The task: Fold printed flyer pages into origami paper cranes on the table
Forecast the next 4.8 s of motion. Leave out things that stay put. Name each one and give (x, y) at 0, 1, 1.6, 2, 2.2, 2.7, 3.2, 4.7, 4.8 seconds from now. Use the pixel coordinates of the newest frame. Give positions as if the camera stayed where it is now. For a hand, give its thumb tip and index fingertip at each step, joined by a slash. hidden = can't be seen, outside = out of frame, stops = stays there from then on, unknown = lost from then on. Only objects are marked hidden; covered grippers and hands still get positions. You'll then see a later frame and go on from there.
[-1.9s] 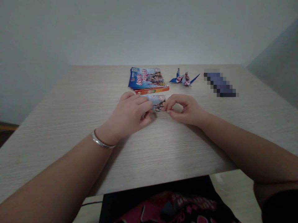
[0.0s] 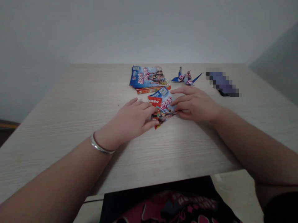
colorful printed flyer sheet: (162, 106) (163, 109) (167, 108) (165, 108) (165, 109) (165, 111) (166, 112) (166, 109) (165, 110)
left hand: (159, 123)/(155, 116) (154, 121)/(155, 116) (155, 121)/(156, 115) (155, 123)/(160, 116) (156, 122)/(160, 102) (158, 124)/(164, 116) (157, 123)/(163, 121) (157, 127)/(160, 112) (155, 121)/(157, 112)
right hand: (176, 112)/(173, 114) (172, 121)/(173, 121) (170, 107)/(179, 110) (168, 108)/(174, 109) (167, 109)/(173, 110) (168, 111)/(173, 112) (170, 110)/(174, 111) (168, 109)/(171, 110) (168, 110)/(172, 110)

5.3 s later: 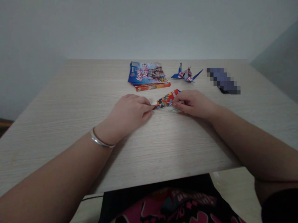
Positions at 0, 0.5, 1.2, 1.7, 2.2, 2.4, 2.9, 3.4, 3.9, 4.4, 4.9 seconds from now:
colorful printed flyer sheet: (168, 103) (168, 102) (161, 104) (163, 105) (163, 105) (163, 105) (163, 105) (164, 105) (166, 98) stops
left hand: (151, 112)/(151, 111) (154, 120)/(156, 108) (158, 127)/(157, 113) (157, 128)/(158, 115) (156, 125)/(156, 116) (155, 125)/(155, 117) (151, 120)/(149, 120) (157, 123)/(160, 114) (160, 125)/(159, 117) (162, 127)/(163, 115) (163, 127)/(164, 112)
right hand: (172, 106)/(177, 109) (172, 103)/(176, 104) (163, 105)/(165, 106) (163, 106)/(167, 107) (164, 105)/(166, 107) (163, 105)/(166, 107) (164, 106)/(168, 107) (164, 106)/(166, 107) (167, 99)/(169, 94) (172, 96)/(170, 93) (173, 96)/(173, 93)

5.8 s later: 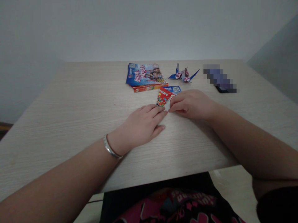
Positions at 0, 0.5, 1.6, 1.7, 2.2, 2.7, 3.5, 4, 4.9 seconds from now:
colorful printed flyer sheet: (166, 100) (167, 100) (165, 100) (165, 101) (167, 109) (164, 103) (160, 109) (167, 109) (169, 106)
left hand: (165, 127)/(166, 113) (165, 127)/(166, 113) (159, 117)/(161, 111) (159, 115)/(160, 112) (158, 112)/(155, 115) (151, 113)/(149, 117) (154, 114)/(151, 117) (148, 117)/(147, 119) (143, 118)/(141, 119)
right hand: (174, 109)/(171, 113) (181, 104)/(179, 108) (172, 107)/(169, 109) (171, 106)/(168, 107) (164, 111)/(163, 112) (177, 105)/(177, 106) (163, 111)/(162, 113) (172, 103)/(174, 104) (178, 99)/(180, 100)

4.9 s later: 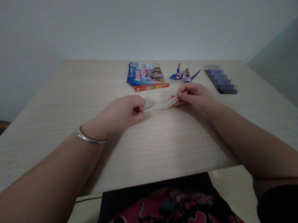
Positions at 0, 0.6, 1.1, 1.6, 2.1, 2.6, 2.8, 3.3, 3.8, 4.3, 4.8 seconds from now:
colorful printed flyer sheet: (166, 103) (162, 101) (158, 107) (157, 107) (156, 106) (156, 108) (156, 108) (154, 108) (155, 99) (155, 97) (162, 101)
left hand: (139, 115)/(136, 116) (137, 104)/(143, 103) (149, 116)/(155, 108) (149, 117)/(153, 106) (146, 113)/(150, 104) (143, 110)/(150, 105) (144, 109)/(148, 105) (140, 112)/(140, 110) (142, 104)/(138, 104) (141, 109)/(140, 106) (142, 96)/(145, 97)
right hand: (175, 96)/(177, 97) (171, 102)/(171, 103) (168, 110)/(163, 101) (170, 106)/(164, 95) (171, 114)/(170, 112) (171, 116)/(170, 109) (172, 116)/(172, 110) (173, 113)/(166, 107) (174, 103)/(178, 107) (175, 100)/(177, 100) (175, 99)/(176, 103)

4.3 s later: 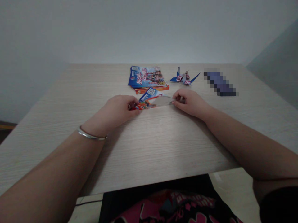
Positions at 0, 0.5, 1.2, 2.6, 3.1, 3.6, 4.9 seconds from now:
colorful printed flyer sheet: (153, 100) (160, 103) (156, 103) (154, 113) (154, 108) (155, 103) (154, 103)
left hand: (140, 111)/(139, 108) (141, 99)/(144, 100) (146, 114)/(143, 110) (147, 117)/(145, 111) (149, 125)/(147, 108) unknown
right hand: (172, 103)/(174, 103) (172, 101)/(174, 105) (166, 129)/(157, 114) (170, 107)/(164, 108) (171, 110)/(167, 110) (175, 106)/(172, 107) (170, 109)/(169, 103)

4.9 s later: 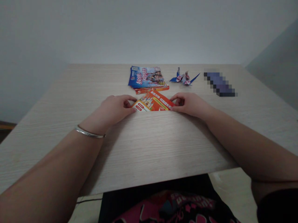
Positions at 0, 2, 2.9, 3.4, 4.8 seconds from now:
colorful printed flyer sheet: (154, 103) (150, 102) (148, 101) (144, 99) (144, 99)
left hand: (135, 108)/(136, 102) (145, 114)/(142, 119) (138, 107)/(137, 105) (136, 115)/(143, 112) (143, 115)/(143, 112)
right hand: (170, 109)/(168, 103) (164, 114)/(165, 115) (158, 112)/(154, 111) (158, 110)/(155, 110) (157, 109)/(156, 109)

